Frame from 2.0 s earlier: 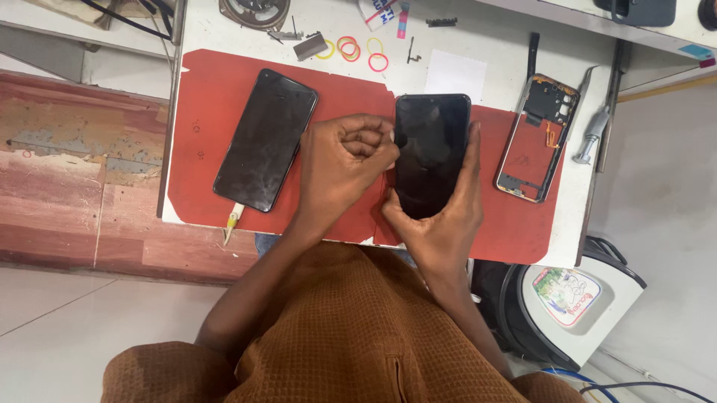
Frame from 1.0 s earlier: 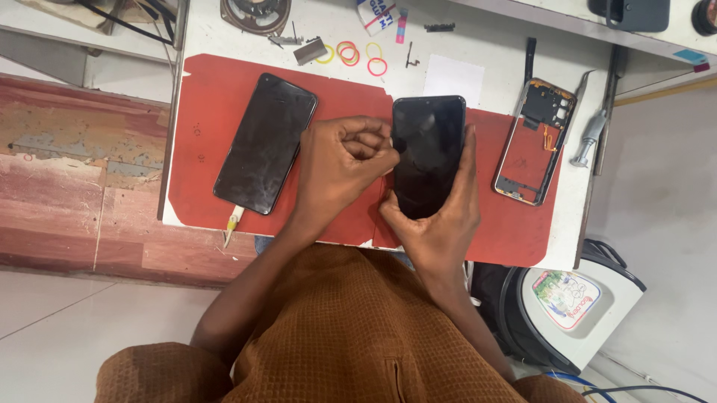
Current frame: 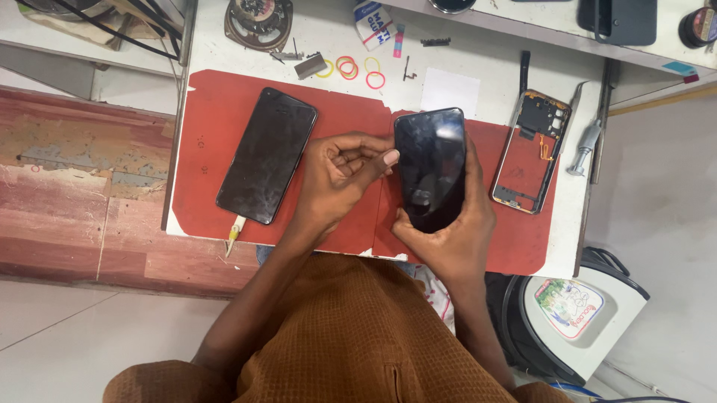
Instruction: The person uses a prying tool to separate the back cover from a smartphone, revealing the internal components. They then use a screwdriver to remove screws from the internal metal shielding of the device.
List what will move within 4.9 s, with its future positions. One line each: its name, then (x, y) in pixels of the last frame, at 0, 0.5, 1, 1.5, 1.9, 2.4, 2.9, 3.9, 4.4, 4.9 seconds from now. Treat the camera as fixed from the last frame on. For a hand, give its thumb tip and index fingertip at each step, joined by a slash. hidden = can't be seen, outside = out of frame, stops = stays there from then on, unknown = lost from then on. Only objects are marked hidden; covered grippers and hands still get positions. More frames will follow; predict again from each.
black smartphone with teal edges: (431, 169) (437, 169) (444, 165) (443, 164) (452, 166) (475, 165) (495, 166) (468, 161) (432, 168) (425, 239)
smartphone with charging plug: (267, 156) (267, 156) (267, 156) (267, 156) (267, 156) (267, 156) (267, 156) (270, 150) (237, 151) (236, 155)
SIM card tray: (395, 157) (399, 160) (404, 158) (404, 159) (409, 162) stops
left hand: (391, 159)/(393, 146) (395, 164)/(400, 150) (392, 158)/(401, 138) (399, 159)/(405, 143) (400, 165)/(411, 145) (393, 161)/(410, 138) (410, 157)/(409, 152) (301, 154)/(262, 99) (275, 152)/(218, 102) (388, 271)/(442, 184)
right hand: (402, 212)/(465, 132) (411, 218)/(461, 135) (418, 217)/(469, 131) (416, 215)/(468, 128) (426, 217)/(476, 131) (444, 213)/(502, 130) (463, 210)/(525, 132) (439, 207)/(495, 121) (403, 213)/(458, 128) (401, 265)/(401, 171)

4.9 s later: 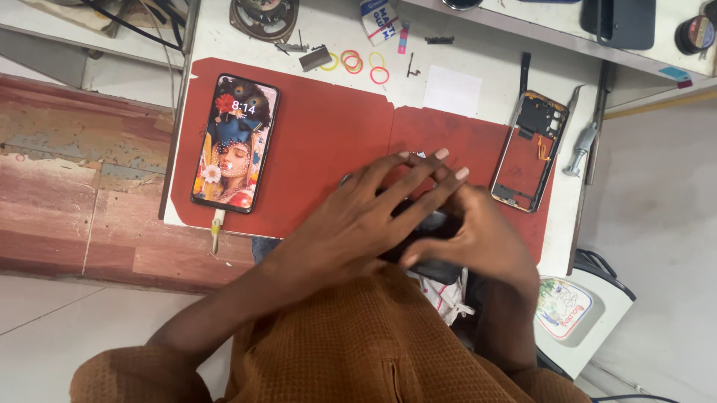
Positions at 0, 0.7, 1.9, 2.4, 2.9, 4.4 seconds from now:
black smartphone with teal edges: (428, 233) (342, 138) (395, 150) (392, 150) (389, 148) (358, 147)
small flat prying tool: hidden (442, 183) (420, 184) (420, 182) (418, 182) (399, 191)
left hand: (390, 265)/(447, 178) (380, 137)/(346, 107) (383, 166)/(359, 114) (285, 163)/(224, 75) (376, 180)/(327, 94) (380, 136)/(341, 97)
right hand: (404, 259)/(405, 164) (443, 186)/(457, 174) (397, 183)/(394, 165) (397, 179)/(394, 166) (395, 181)/(395, 163) (409, 202)/(413, 184)

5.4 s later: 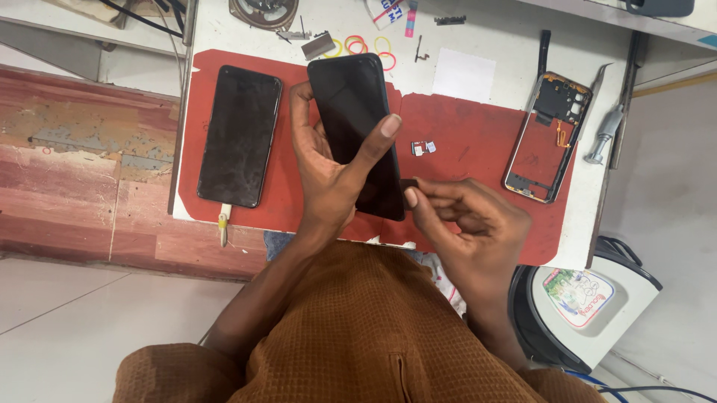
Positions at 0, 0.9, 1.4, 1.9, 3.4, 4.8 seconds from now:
black smartphone with teal edges: (358, 134) (356, 133) (349, 131) (337, 134) (338, 133) (344, 123)
small flat prying tool: (408, 186) (403, 180) (400, 175) (399, 173) (393, 176) (442, 193)
left hand: (391, 126)/(340, 87) (402, 125)/(362, 96) (395, 122)/(358, 100) (350, 107)/(334, 97) (361, 112)/(336, 98) (376, 103)/(344, 82)
right hand: (416, 197)/(420, 184) (406, 185)/(409, 181) (404, 184)/(413, 177) (408, 175)/(408, 156) (399, 185)/(402, 175) (451, 195)/(460, 184)

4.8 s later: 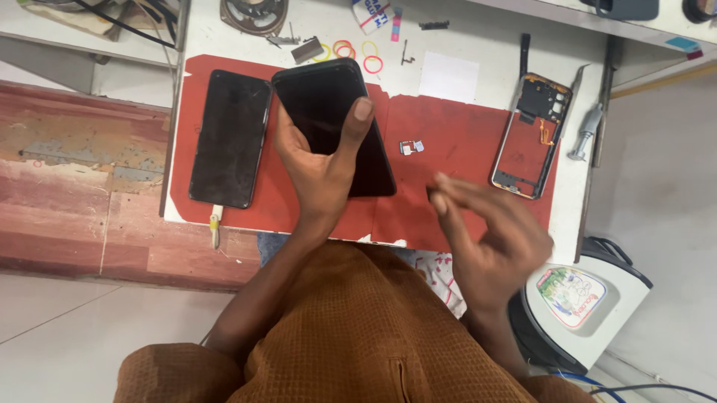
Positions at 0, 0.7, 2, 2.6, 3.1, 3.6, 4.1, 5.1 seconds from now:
black smartphone with teal edges: (335, 127) (359, 142) (379, 154) (384, 162) (410, 177) (413, 183) (410, 193) (397, 191)
small flat prying tool: (432, 193) (406, 168) (454, 164) (449, 182) (461, 181) (468, 196) (457, 196) hidden
left hand: (365, 106)/(335, 86) (391, 136)/(362, 114) (411, 151)/(394, 134) (423, 189)/(389, 142) (430, 192)/(390, 160) (437, 197)/(393, 151) (433, 200)/(395, 168) (441, 203)/(410, 180)
right hand: (441, 195)/(449, 184) (406, 167)/(416, 169) (461, 159)/(461, 149) (460, 179)/(478, 172) (463, 184)/(473, 181) (484, 188)/(491, 183) (459, 183)/(475, 175) (456, 208)/(456, 205)

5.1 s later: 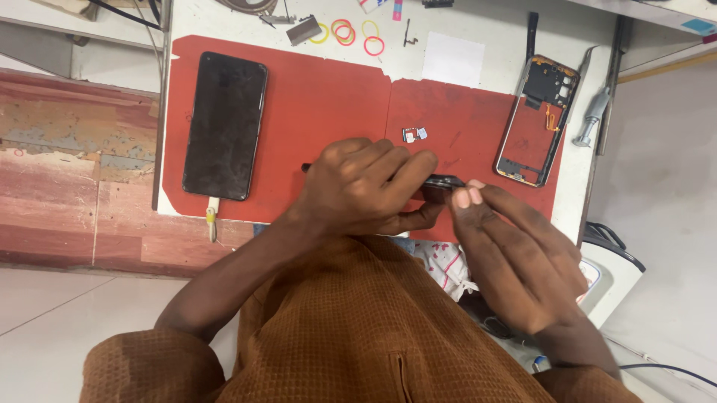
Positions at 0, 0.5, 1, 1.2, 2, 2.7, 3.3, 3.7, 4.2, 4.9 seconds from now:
black smartphone with teal edges: (394, 182) (395, 181) (399, 200) (401, 195) (403, 187) (429, 154) (338, 124) (332, 114) (321, 111) (321, 116)
small flat prying tool: hidden hidden (450, 197) (461, 189) (483, 173) hidden hidden (439, 170) (416, 172) (416, 171)
left hand: (440, 195)/(408, 171) (438, 185)/(419, 163) (443, 226)/(401, 177) (440, 215)/(400, 168) (434, 217)/(410, 146) (402, 175)/(356, 117) (319, 82)/(316, 79) (315, 71)/(305, 74) (310, 75)/(280, 66) (317, 88)/(271, 59)
right hand: (456, 200)/(457, 197) (474, 195)/(473, 178) (462, 183)/(453, 182) (467, 185)/(444, 181) (493, 165)/(488, 159) (476, 166)/(521, 150) (459, 167)/(436, 171) (439, 169)/(440, 145) (426, 180)/(434, 164) (424, 180)/(436, 169)

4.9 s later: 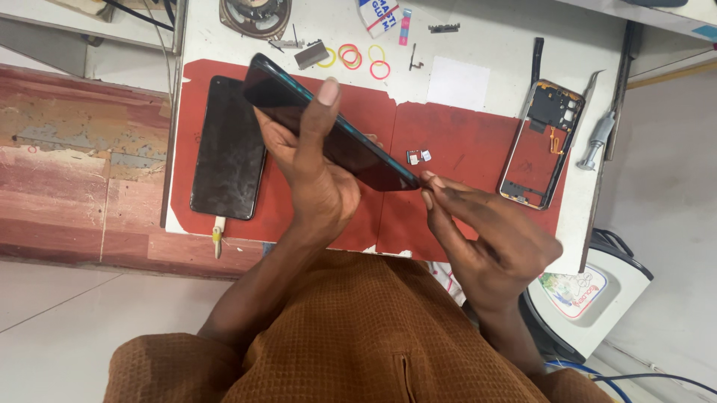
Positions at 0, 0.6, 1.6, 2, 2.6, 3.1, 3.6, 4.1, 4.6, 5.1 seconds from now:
black smartphone with teal edges: (332, 128) (323, 145) (328, 139) (319, 141) (321, 139) (336, 145) (358, 133) (355, 128) (362, 126) (384, 137)
small flat prying tool: (423, 182) (418, 171) (414, 165) (384, 166) (384, 163) (393, 161) (406, 162) (395, 161) (419, 176) (428, 119)
left hand: (328, 101)/(284, 71) (367, 130)/(294, 107) (340, 113)/(298, 95) (330, 115)/(306, 107) (351, 113)/(321, 126) (380, 128)/(334, 135) (399, 140)/(336, 92) (397, 179)/(289, 63) (396, 189)/(315, 60) (414, 199)/(350, 65)
right hand: (431, 192)/(443, 181) (415, 202)/(415, 190) (423, 174)/(423, 158) (393, 176)/(397, 157) (386, 165)/(393, 165) (401, 164)/(407, 166) (414, 172)/(416, 160) (400, 165)/(403, 151) (425, 176)/(432, 167) (437, 126)/(445, 105)

